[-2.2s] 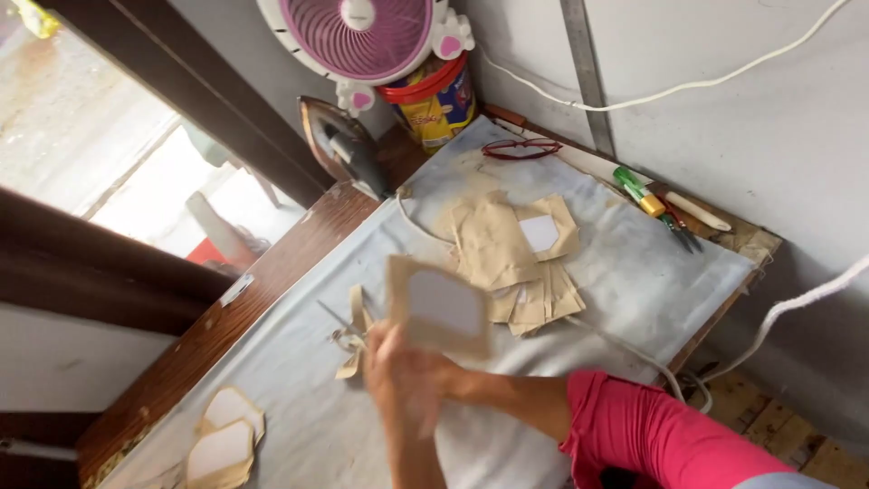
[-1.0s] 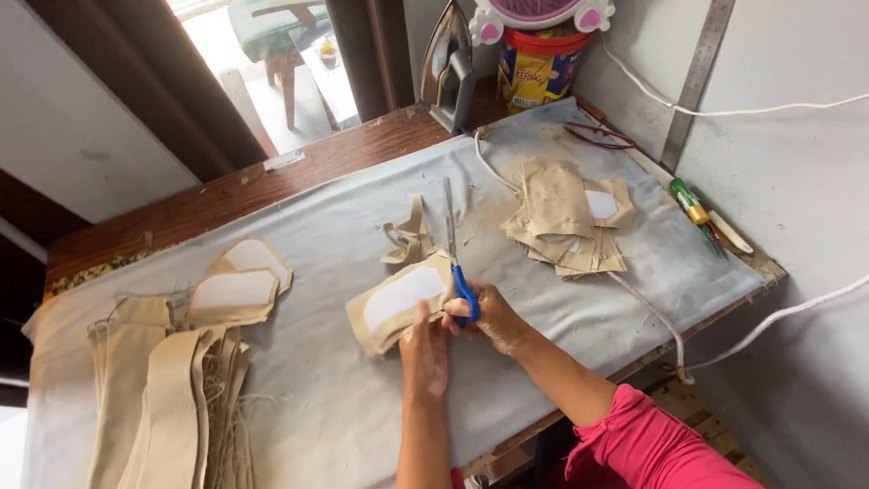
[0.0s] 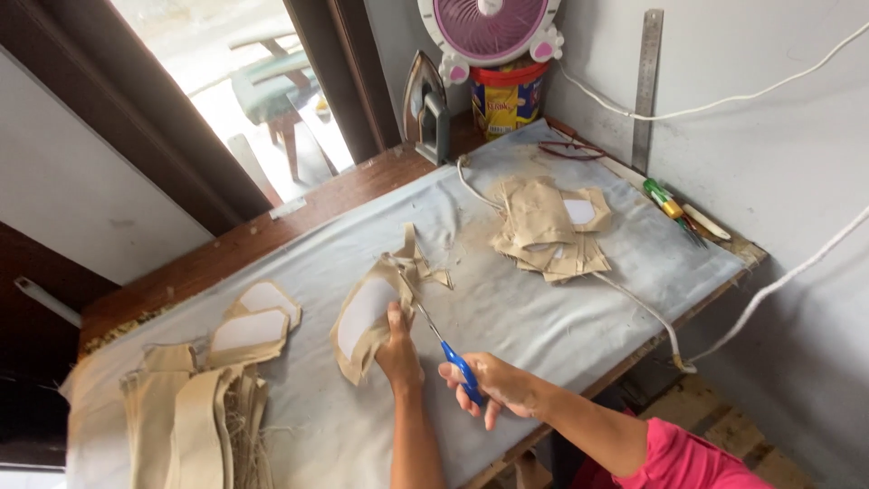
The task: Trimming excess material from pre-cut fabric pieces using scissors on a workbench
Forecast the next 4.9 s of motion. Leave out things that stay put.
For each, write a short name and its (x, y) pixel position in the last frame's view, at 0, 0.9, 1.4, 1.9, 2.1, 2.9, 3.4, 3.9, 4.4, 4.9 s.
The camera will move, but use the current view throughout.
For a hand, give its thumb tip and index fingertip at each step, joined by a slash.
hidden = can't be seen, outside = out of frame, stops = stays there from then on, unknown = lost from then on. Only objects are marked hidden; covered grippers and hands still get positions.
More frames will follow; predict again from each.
blue-handled scissors: (445, 348) (445, 365) (447, 368) (451, 372) (445, 362) stops
beige fabric piece with white patch: (368, 316) (364, 333) (363, 340) (363, 341) (368, 338) stops
left hand: (393, 306)/(388, 297) (404, 320)/(398, 313) (407, 323)/(400, 316) (409, 323)/(399, 315) (416, 324)/(403, 315) (418, 326)/(405, 314) (394, 326)/(393, 319) (394, 331)/(390, 330) (390, 340)/(389, 342) (390, 339)/(382, 350)
right hand: (446, 377)/(441, 383) (447, 390)/(457, 408) (450, 380)/(462, 409) (449, 398)/(465, 415) (440, 379)/(456, 401) (443, 379)/(451, 398) (445, 387)/(455, 403) stops

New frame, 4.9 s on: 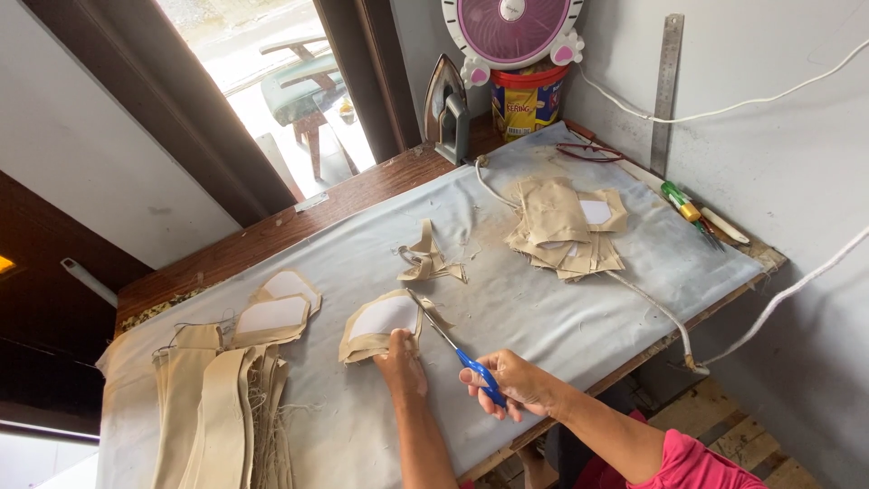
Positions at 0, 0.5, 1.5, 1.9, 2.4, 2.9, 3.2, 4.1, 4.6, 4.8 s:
left hand: (405, 330)/(397, 340) (409, 329)/(401, 321) (408, 319)/(404, 311) (407, 319)/(406, 316) (411, 320)/(408, 326) (410, 319)/(410, 319) (410, 319)/(408, 313) (412, 319)/(409, 320) (416, 319)/(410, 311) (417, 320)/(410, 310)

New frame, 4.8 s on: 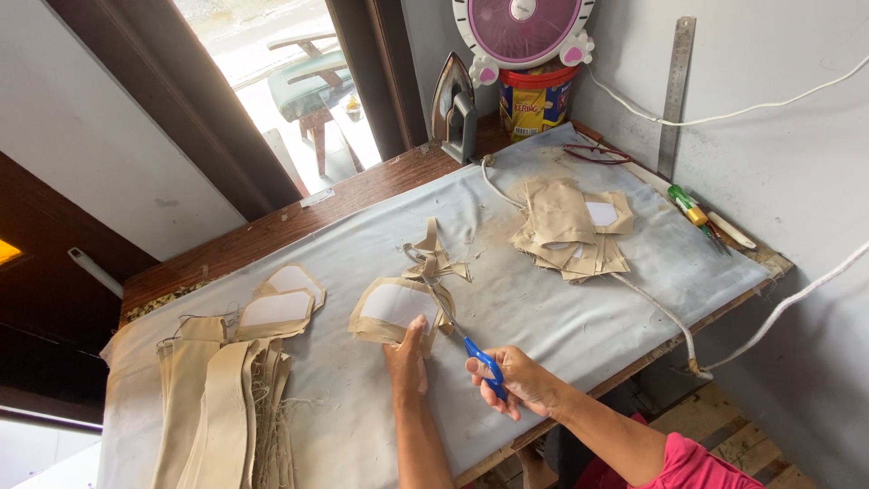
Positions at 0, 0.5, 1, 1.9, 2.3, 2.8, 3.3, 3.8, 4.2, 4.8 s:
beige fabric piece with white patch: (396, 310) (381, 298) (383, 300) (385, 306) (384, 306) (379, 306) (396, 308) (402, 309) (415, 312) (415, 312)
left hand: (421, 317)/(414, 307) (387, 309)/(347, 298) (391, 315)/(356, 289) (392, 323)/(358, 296) (391, 323)/(357, 297) (385, 324)/(352, 299) (401, 326)/(374, 294) (406, 327)/(383, 294) (417, 331)/(398, 295) (414, 332)/(399, 295)

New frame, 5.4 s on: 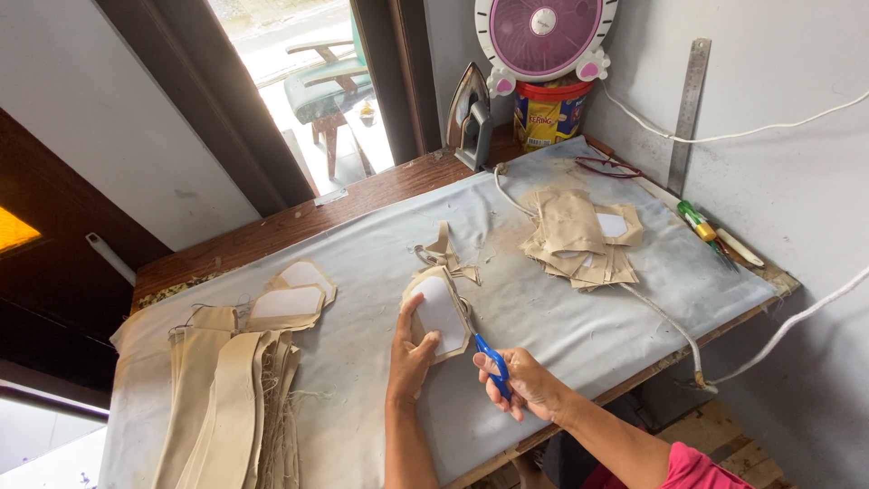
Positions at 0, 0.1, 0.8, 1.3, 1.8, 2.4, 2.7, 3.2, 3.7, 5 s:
blue-handled scissors: (478, 340) (477, 340) (473, 344) (472, 343) (472, 344) (472, 347) (474, 351) (481, 343) (471, 361) (465, 343)
beige fabric piece with white patch: (439, 314) (438, 314) (424, 320) (422, 335) (418, 334) (412, 333) (408, 334) (406, 298) (371, 319) (386, 312)
left hand: (433, 336)/(426, 297) (433, 336)/(425, 297) (418, 327)/(408, 297) (408, 342)/(413, 305) (407, 341)/(407, 304) (400, 342)/(400, 304) (395, 333)/(392, 302) (345, 329)/(391, 306) (379, 324)/(379, 325) (390, 318)/(402, 298)
right hand: (475, 358)/(484, 380) (475, 359)/(484, 380) (471, 366)/(479, 382) (474, 363)/(482, 384) (476, 364)/(482, 386) (476, 369)/(484, 390) (475, 372)/(486, 391) (480, 368)/(484, 383) (475, 394)/(482, 399) (468, 360)/(472, 383)

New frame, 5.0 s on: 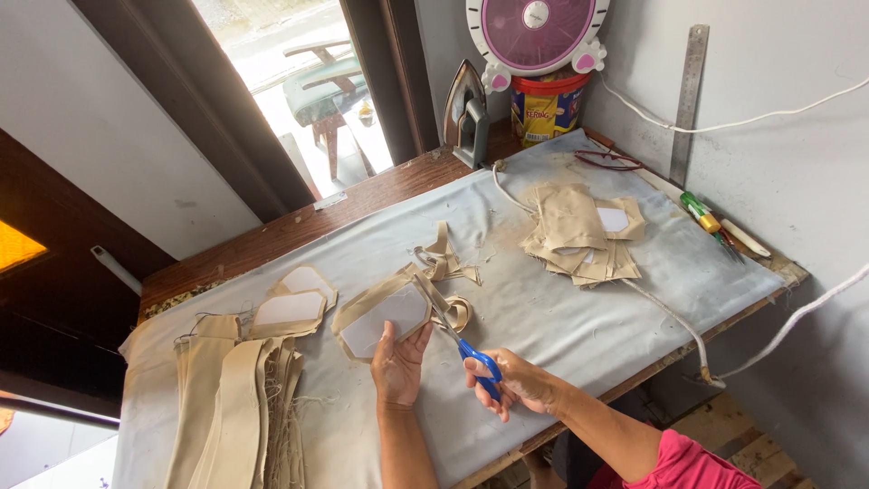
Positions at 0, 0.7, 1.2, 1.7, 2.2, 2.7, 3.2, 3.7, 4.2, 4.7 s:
blue-handled scissors: (462, 346) (464, 349) (467, 344) (469, 338) (471, 343) (486, 376) (480, 344) (478, 389) (471, 391) (471, 392)
beige fabric piece with white patch: (383, 316) (383, 316) (394, 313) (400, 313) (398, 314) (357, 321) (348, 317) (385, 313) stops
left hand: (387, 322)/(399, 301) (387, 322)/(398, 301) (398, 322)/(414, 306) (407, 323)/(421, 308) (398, 322)/(400, 304) (351, 331)/(355, 320) (357, 327)/(358, 328) (385, 324)/(387, 311) (395, 324)/(394, 311) (394, 323)/(396, 311)
right hand: (465, 364)/(470, 385) (465, 373)/(473, 388) (465, 368)/(472, 383) (467, 358)/(474, 380) (467, 362)/(474, 380) (496, 387)/(510, 409) (484, 354)/(494, 376) (484, 411)/(502, 431) (473, 419)/(493, 434) (473, 418)/(492, 432)

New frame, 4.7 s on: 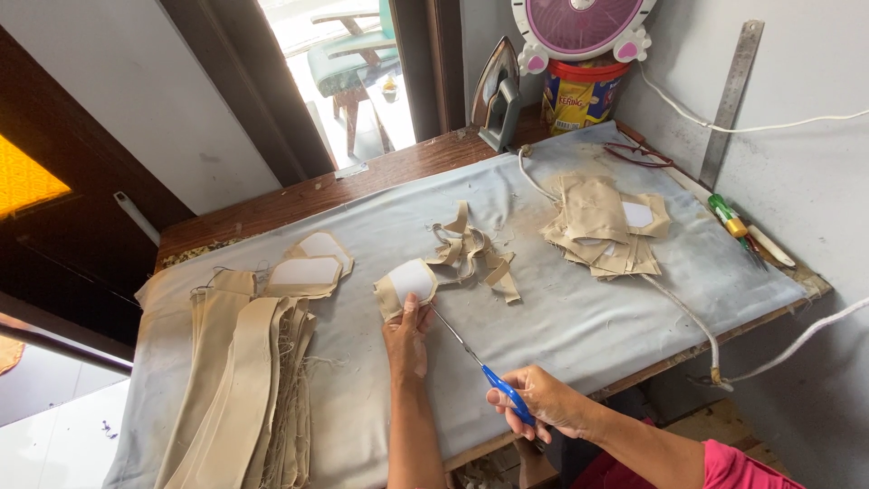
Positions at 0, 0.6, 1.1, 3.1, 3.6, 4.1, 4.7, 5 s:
blue-handled scissors: (485, 369) (487, 375) (493, 377) hidden hidden hidden (505, 390) (501, 388)
beige fabric piece with white patch: (407, 287) (404, 286) (405, 292) (391, 294) (397, 295) (406, 294) (419, 290) (416, 290)
left hand: (412, 296)/(413, 285) (405, 305)/(398, 287) (408, 308)/(408, 297) (372, 303)/(386, 296) (376, 306)/(386, 290) (408, 304)/(399, 287) (426, 296)/(428, 283) (424, 295)/(431, 289)

